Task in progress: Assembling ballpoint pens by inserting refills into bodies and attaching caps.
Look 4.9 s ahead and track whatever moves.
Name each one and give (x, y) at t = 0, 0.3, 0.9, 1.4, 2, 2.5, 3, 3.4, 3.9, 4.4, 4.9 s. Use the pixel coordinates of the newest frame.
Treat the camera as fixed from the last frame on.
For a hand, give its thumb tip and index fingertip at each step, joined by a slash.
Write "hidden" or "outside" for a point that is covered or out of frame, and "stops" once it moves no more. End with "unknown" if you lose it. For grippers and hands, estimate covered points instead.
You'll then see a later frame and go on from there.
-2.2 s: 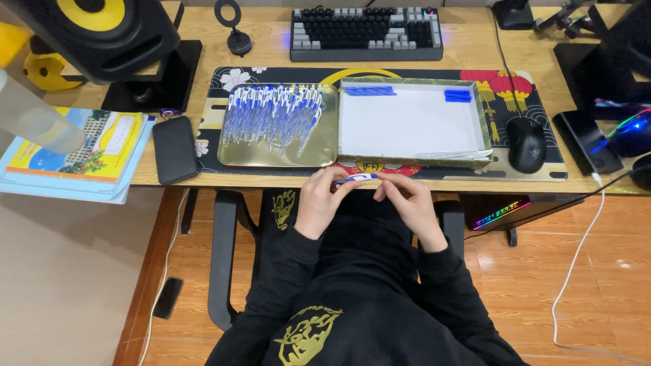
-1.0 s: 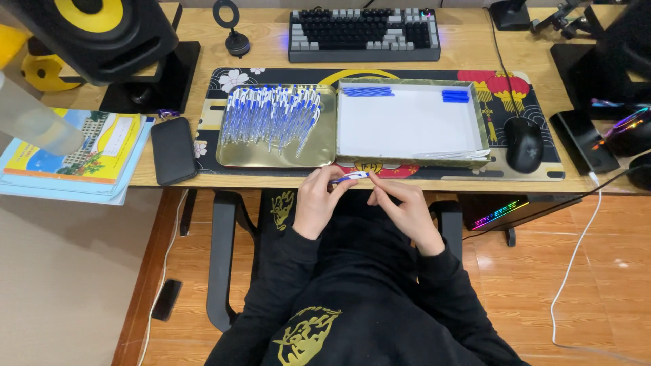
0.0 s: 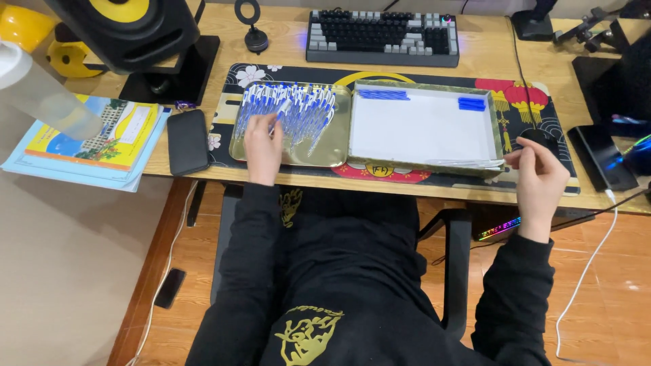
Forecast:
blue and white ballpoint pen: (271, 118) (255, 110) hidden hidden hidden hidden hidden hidden hidden hidden hidden
clear pen barrel with white clip: hidden hidden hidden hidden (461, 154) (463, 140) (395, 144) (449, 150) hidden hidden hidden
left hand: (279, 124)/(277, 115) (268, 113)/(266, 102) (276, 110)/(274, 107) (279, 110)/(278, 107) (282, 110)/(281, 108) (288, 112)/(288, 109) (373, 150)/(378, 139) (342, 153)/(344, 146) (343, 157)/(343, 152) (342, 159)/(341, 155) (341, 159)/(341, 157)
right hand: (528, 149)/(514, 141) (498, 150)/(485, 143) (456, 157)/(458, 160) (456, 157)/(456, 158) (458, 159)/(458, 159) (461, 140)/(459, 142) (402, 148)/(399, 143) (445, 153)/(444, 146) (403, 124)/(403, 122) (371, 117)/(367, 99) (378, 112)/(377, 103)

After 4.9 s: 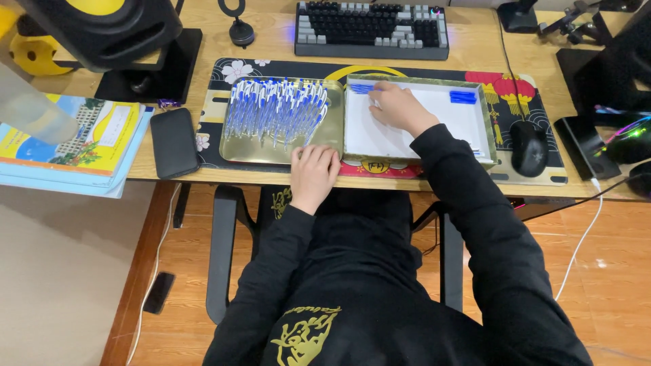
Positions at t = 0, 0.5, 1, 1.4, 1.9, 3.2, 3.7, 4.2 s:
clear pen barrel with white clip: hidden hidden (444, 149) (437, 122) (356, 148) (360, 154) stops
left hand: (336, 155)/(336, 153) (334, 152)/(332, 145) (335, 152)/(334, 147) (334, 152)/(334, 147) (344, 167)/(348, 150) (353, 170)/(357, 161) stops
right hand: (370, 106)/(369, 97) (417, 114)/(416, 110) (439, 148)/(437, 143) (435, 122)/(433, 119) (377, 136)/(360, 134) (348, 150)/(347, 147) (346, 152)/(347, 149) (366, 156)/(356, 151)

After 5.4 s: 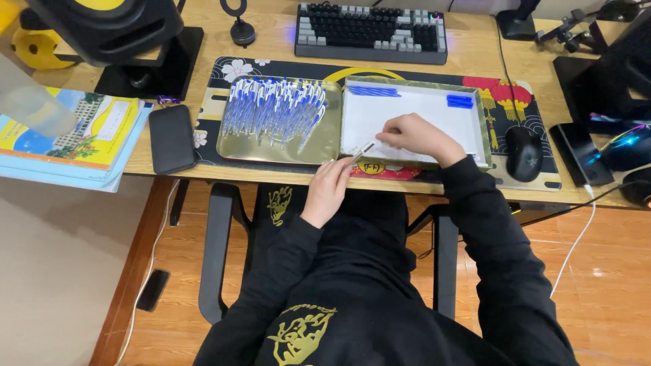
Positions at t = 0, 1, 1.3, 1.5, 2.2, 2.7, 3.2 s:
clear pen barrel with white clip: (357, 155) (358, 155) (358, 154) (359, 156) (357, 174) stops
right hand: (378, 138)/(381, 143) (361, 157)/(351, 150) (361, 156)/(351, 153) (368, 154)/(359, 151) (373, 163)/(372, 153) (367, 171)/(365, 156) (373, 99)/(376, 101)

